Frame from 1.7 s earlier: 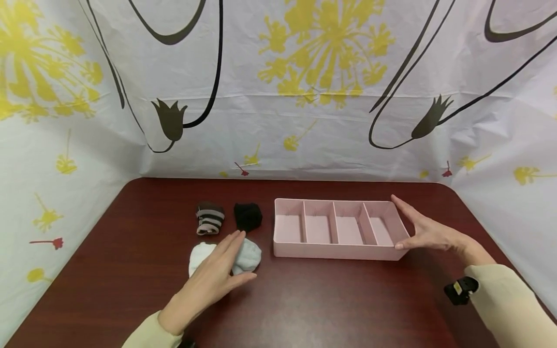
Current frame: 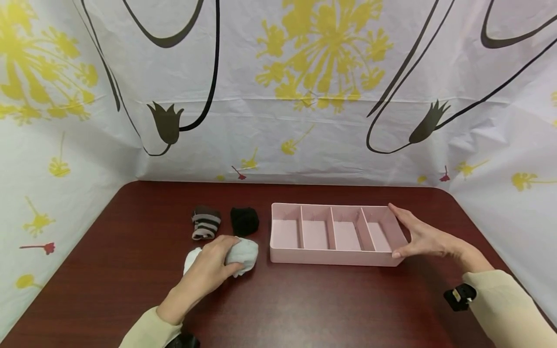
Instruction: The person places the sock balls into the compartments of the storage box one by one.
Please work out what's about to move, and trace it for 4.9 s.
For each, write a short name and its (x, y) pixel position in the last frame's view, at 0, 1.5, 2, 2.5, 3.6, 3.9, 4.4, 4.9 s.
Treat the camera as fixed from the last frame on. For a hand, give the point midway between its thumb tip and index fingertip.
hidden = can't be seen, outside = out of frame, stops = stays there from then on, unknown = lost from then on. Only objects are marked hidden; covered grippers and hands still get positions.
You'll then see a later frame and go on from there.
light gray sock ball: (242, 256) (285, 223) (287, 227) (288, 231) stops
left hand: (247, 254) (292, 220) (294, 225) (294, 232) (297, 234) (297, 233) (293, 229) (257, 237)

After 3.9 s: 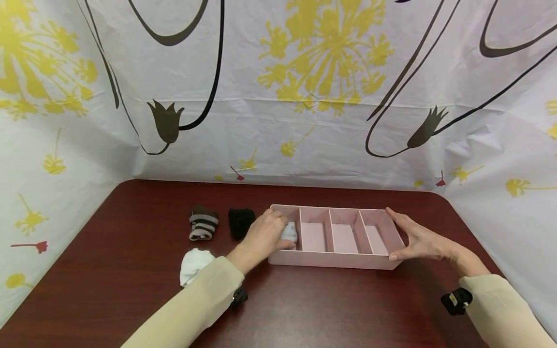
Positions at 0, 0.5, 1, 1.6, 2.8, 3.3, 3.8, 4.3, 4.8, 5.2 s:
white sock ball: (197, 267) (197, 267) (197, 267) (197, 267) (199, 269) (199, 270) (199, 269) (201, 267) (224, 250) (241, 240)
left hand: (296, 235) (293, 230) (256, 238) (216, 252) (209, 263) (206, 265) (206, 265) (208, 262) (229, 245) (246, 236)

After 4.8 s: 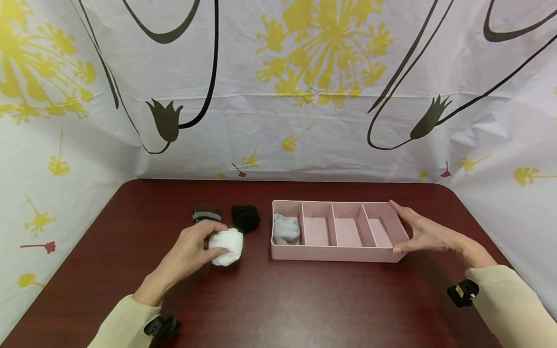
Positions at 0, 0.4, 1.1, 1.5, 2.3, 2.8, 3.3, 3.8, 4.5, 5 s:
white sock ball: (225, 246) (242, 237) (291, 227) (309, 226) (321, 228) (320, 230) stops
left hand: (231, 242) (248, 233) (298, 222) (316, 220) (329, 222) (329, 224) (327, 230) stops

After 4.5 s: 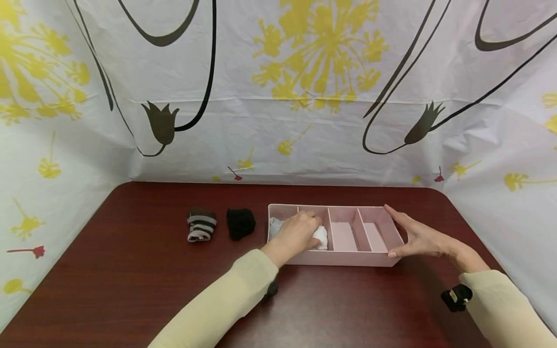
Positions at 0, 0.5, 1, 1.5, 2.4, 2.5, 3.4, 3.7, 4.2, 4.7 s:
black sock ball: (241, 223) (241, 223) (241, 223) (241, 223) (244, 221) (244, 220) (242, 225) (244, 223) (262, 217) (299, 220)
left hand: (325, 236) (326, 235) (267, 226) (252, 221) (251, 218) (250, 219) (248, 220) (249, 220) (267, 214) (304, 216)

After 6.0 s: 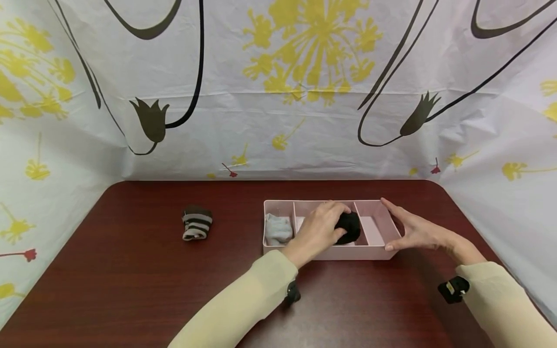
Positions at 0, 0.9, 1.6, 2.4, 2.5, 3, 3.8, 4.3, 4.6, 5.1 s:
left hand: (352, 220) (350, 225) (350, 228) (355, 234) (351, 239) (279, 238) (208, 217) (206, 216) (206, 220) (204, 221)

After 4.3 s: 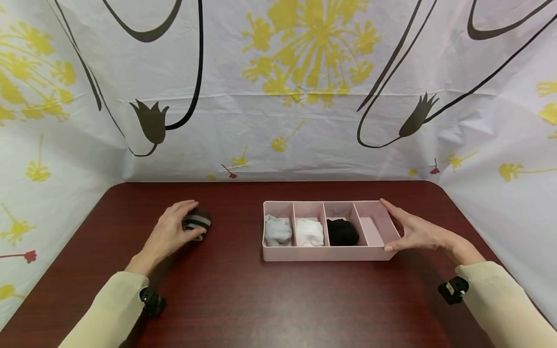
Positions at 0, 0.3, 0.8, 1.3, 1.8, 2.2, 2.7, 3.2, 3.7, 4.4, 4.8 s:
striped sock ball: (197, 223) (196, 224) (196, 224) (196, 225) (197, 226) (197, 225) (240, 209) (320, 211) (371, 218) (381, 221) (382, 225)
left hand: (206, 217) (205, 221) (203, 222) (199, 221) (200, 223) (199, 221) (241, 205) (321, 208) (371, 212) (381, 215) (383, 219)

